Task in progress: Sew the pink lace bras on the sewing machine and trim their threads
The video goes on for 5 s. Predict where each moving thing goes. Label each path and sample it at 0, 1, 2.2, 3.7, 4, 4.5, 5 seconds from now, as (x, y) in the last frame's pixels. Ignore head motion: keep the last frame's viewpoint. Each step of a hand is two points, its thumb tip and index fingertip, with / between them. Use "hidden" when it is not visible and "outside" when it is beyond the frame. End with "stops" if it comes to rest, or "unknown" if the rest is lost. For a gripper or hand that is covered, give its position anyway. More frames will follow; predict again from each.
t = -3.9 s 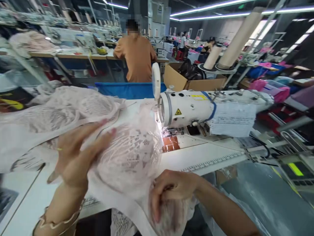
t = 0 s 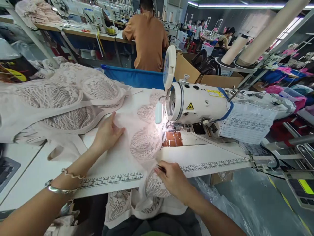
pink lace bra: (150, 161) (169, 158) (170, 162) (171, 161) (168, 155) (168, 157) (167, 155)
small dark thread snips: (161, 169) (174, 136) (169, 142) (169, 141) (168, 138) (177, 158) (175, 147)
left hand: (122, 127)/(113, 112) (166, 142)/(165, 145) (166, 144)/(167, 142) (159, 145)/(163, 145) (160, 138)/(163, 142) (164, 149)/(163, 148) unknown
right hand: (155, 170)/(159, 177) (170, 135)/(172, 138) (171, 139)/(167, 135) (175, 140)/(166, 134) (172, 135)/(166, 135) (176, 152)/(178, 158) (179, 147)/(168, 135)

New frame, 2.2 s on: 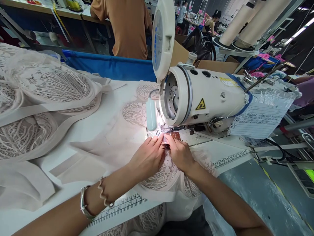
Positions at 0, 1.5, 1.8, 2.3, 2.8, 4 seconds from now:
pink lace bra: (172, 172) (172, 169) (168, 163) (169, 166) (167, 161) (167, 149)
small dark thread snips: (167, 146) (167, 144) (165, 141) (179, 164) (175, 150) (175, 142)
left hand: (164, 151)/(165, 146) (156, 152)/(160, 150) (156, 144)/(161, 147) (163, 157)/(162, 154) unknown
right hand: (169, 142)/(163, 137) (174, 142)/(162, 137) (171, 137)/(163, 138) (177, 158)/(180, 165) (179, 149)/(165, 137) (174, 137)/(167, 137)

